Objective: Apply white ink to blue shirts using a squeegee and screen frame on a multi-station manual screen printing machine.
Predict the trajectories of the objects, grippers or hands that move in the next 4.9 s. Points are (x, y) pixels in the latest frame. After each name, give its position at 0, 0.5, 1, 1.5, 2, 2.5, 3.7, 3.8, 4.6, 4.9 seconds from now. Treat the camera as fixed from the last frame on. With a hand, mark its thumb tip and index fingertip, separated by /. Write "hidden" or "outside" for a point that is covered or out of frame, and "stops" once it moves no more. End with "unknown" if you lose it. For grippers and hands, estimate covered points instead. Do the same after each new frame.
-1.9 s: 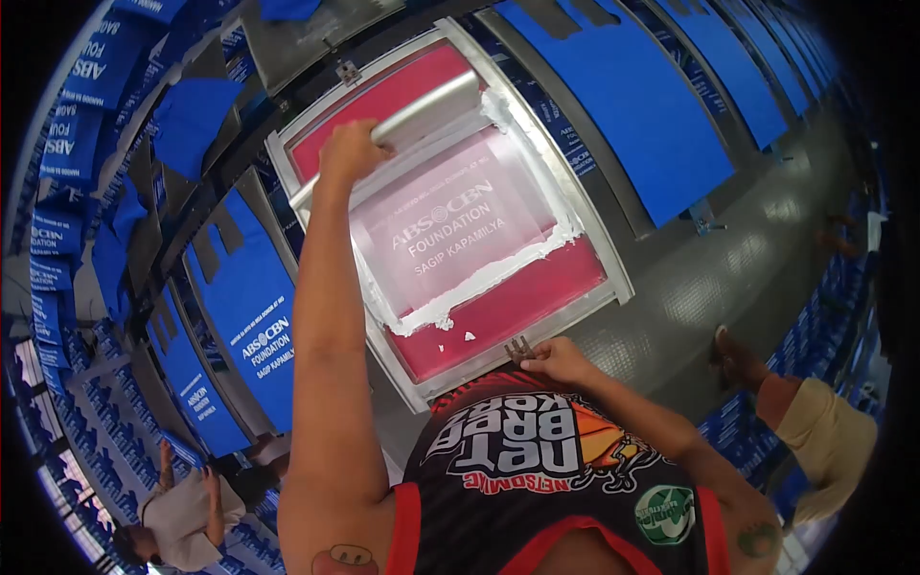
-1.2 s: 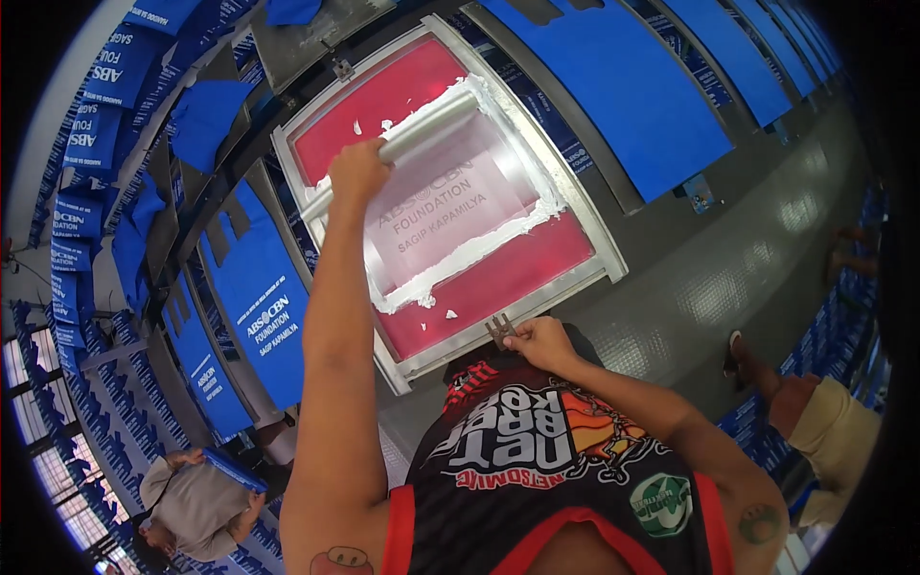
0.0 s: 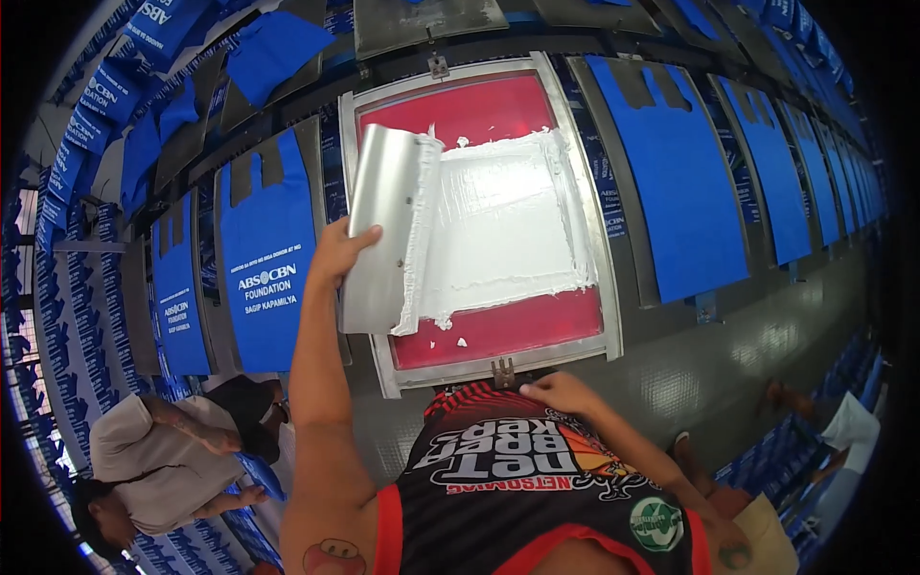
aluminum squeegee: (391, 230) (371, 232) (374, 230) (438, 214) (641, 236) (676, 243) (446, 254) (433, 245) (419, 232) (416, 237)
metal screen printing frame with red mesh: (482, 223) (476, 229) (478, 225) (534, 215) (687, 271) (698, 259) (559, 246) (550, 241) (527, 245) (523, 248)
left hand: (382, 230)/(376, 225) (358, 232)/(357, 233) (362, 231)/(361, 229) (429, 224)/(428, 212) (639, 234)/(634, 222) (681, 247)/(668, 233) (433, 263)/(420, 250) (419, 250)/(409, 239) (400, 227)/(396, 221) (397, 237)/(394, 230)
right hand: (522, 385)/(534, 393) (514, 389)/(515, 384) (608, 296)/(615, 302) (706, 300)/(683, 317) (786, 396)/(767, 401) (785, 330)/(767, 335) (687, 290)/(675, 305) (678, 293)/(666, 310) (660, 295)/(655, 304) (659, 294)/(655, 303)

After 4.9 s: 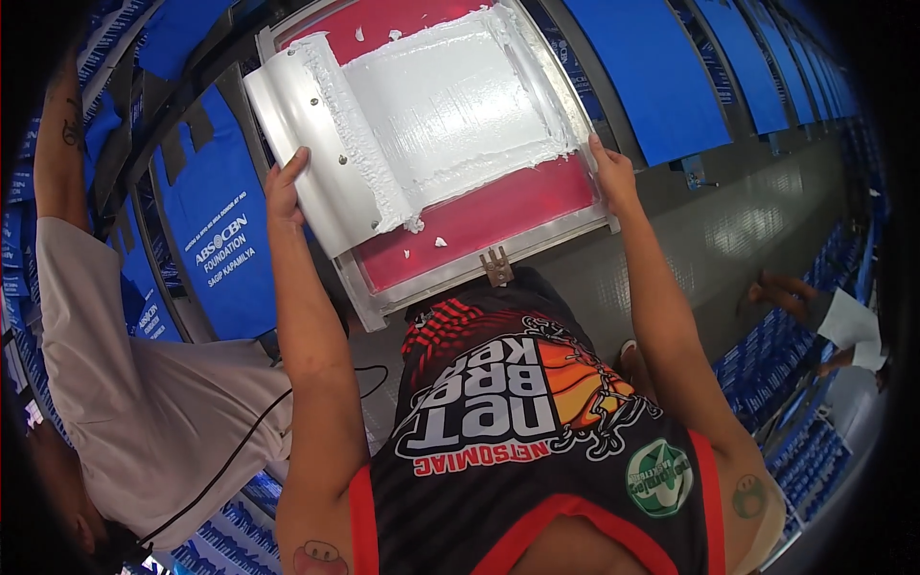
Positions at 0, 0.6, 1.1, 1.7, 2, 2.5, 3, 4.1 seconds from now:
aluminum squeegee: (325, 144) (392, 106) (461, 173) (450, 179) (400, 70) (405, 58) (408, 21) (438, 129)
left hand: (304, 148)/(305, 146) (379, 138)/(364, 121) (436, 199)/(426, 182) (380, 212)/(375, 197) (348, 123)/(332, 113) (342, 106)/(330, 95) (390, 37)/(385, 21) (423, 135)/(428, 115)
right hand: (590, 134)/(595, 153) (588, 134)/(608, 119) (549, 152)/(544, 132) (551, 135)/(541, 132) (503, 48)/(498, 44) (505, 40)/(494, 30) (514, 278)/(517, 278) (496, 275)/(496, 277)

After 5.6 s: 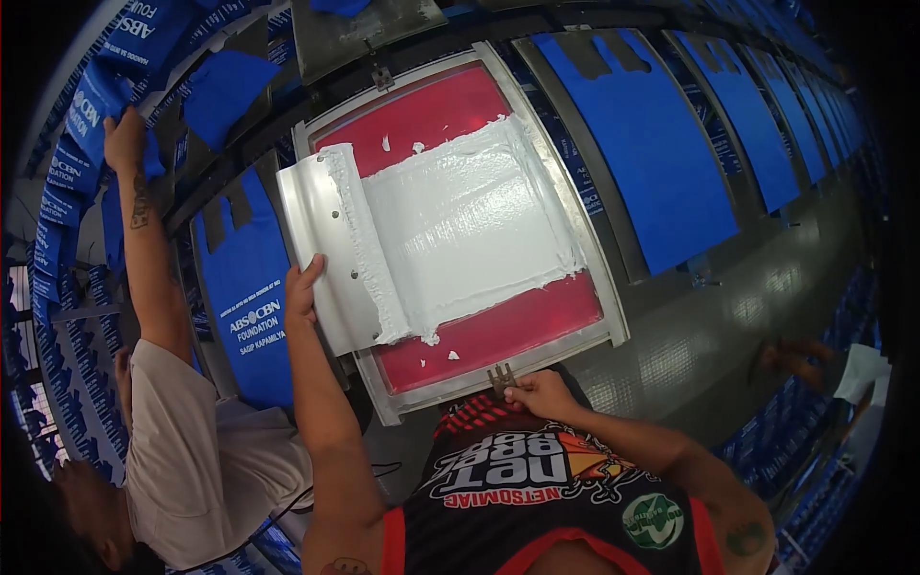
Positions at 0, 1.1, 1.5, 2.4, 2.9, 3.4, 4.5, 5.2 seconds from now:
aluminum squeegee: (342, 250) (362, 239) (354, 243) (364, 223) (372, 224) (379, 218) (459, 299) (452, 251)
metal screen printing frame with red mesh: (453, 230) (475, 214) (467, 218) (479, 218) (478, 222) (481, 225) (453, 237) (453, 237)
left hand: (322, 253)/(323, 254) (341, 243)/(348, 234) (339, 246)/(345, 238) (363, 230)/(364, 216) (379, 238)/(373, 222) (387, 232)/(383, 220) (444, 309)/(444, 287) (391, 280)/(387, 264)
right hand: (507, 391)/(509, 396) (613, 270)/(614, 275) (608, 260)/(613, 267) (538, 383)/(541, 382) (521, 383)/(523, 384) (529, 385)/(531, 388) (512, 406)/(519, 379) (531, 217)/(531, 216)

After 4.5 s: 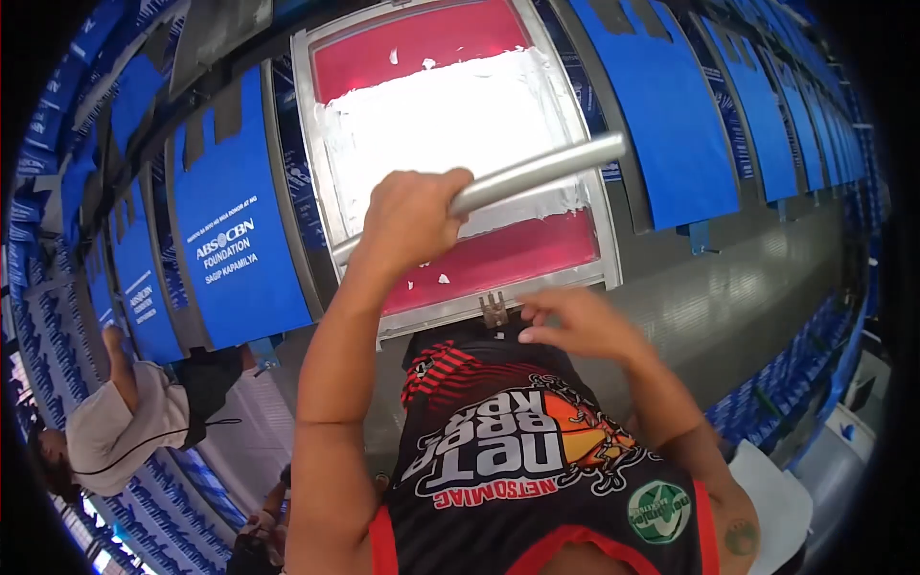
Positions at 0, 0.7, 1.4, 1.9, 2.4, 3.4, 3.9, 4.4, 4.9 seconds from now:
aluminum squeegee: (482, 194) (451, 159) (448, 175) (438, 77) (437, 55) (440, 115) (454, 171) (314, 173) (364, 150)
metal screen printing frame with red mesh: (448, 151) (448, 151) (448, 151) (448, 151) (440, 163) (448, 160) (451, 157) (464, 157) (505, 139)
left hand: (461, 206)/(464, 179) (370, 189)/(368, 169) (369, 210)/(364, 193) (392, 108)/(384, 82) (424, 69)/(416, 50) (431, 130)/(431, 106) (440, 185)/(438, 160) (300, 159)/(297, 162) (344, 149)/(338, 142)
right hand: (527, 334)/(530, 304) (542, 136)/(540, 136) (548, 164)/(539, 154) (521, 80)/(516, 58) (485, 321)/(485, 331) (486, 315)/(482, 317) (484, 314)/(481, 321) (542, 263)/(538, 272) (629, 204)/(609, 221)

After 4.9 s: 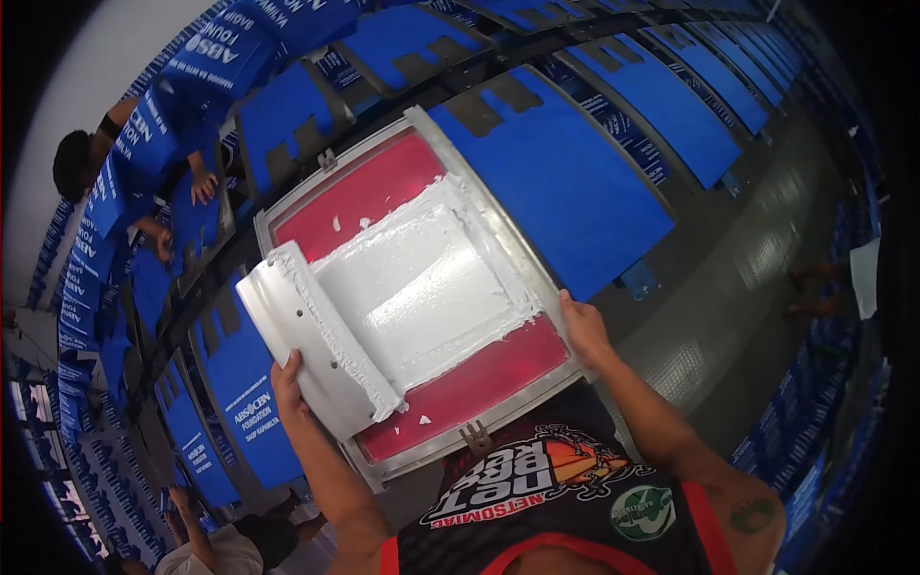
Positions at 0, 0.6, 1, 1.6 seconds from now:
aluminum squeegee: (319, 341) (476, 225) (484, 228) (526, 180)
metal screen printing frame with red mesh: (417, 295) (573, 194) (562, 194) (552, 203)
left hand: (301, 349)/(301, 339) (461, 220)/(453, 222) (471, 224)/(463, 228) (537, 196)/(505, 185)
right hand: (567, 290)/(566, 307) (671, 192)/(666, 212) (663, 189)/(660, 203) (632, 305)/(632, 315)

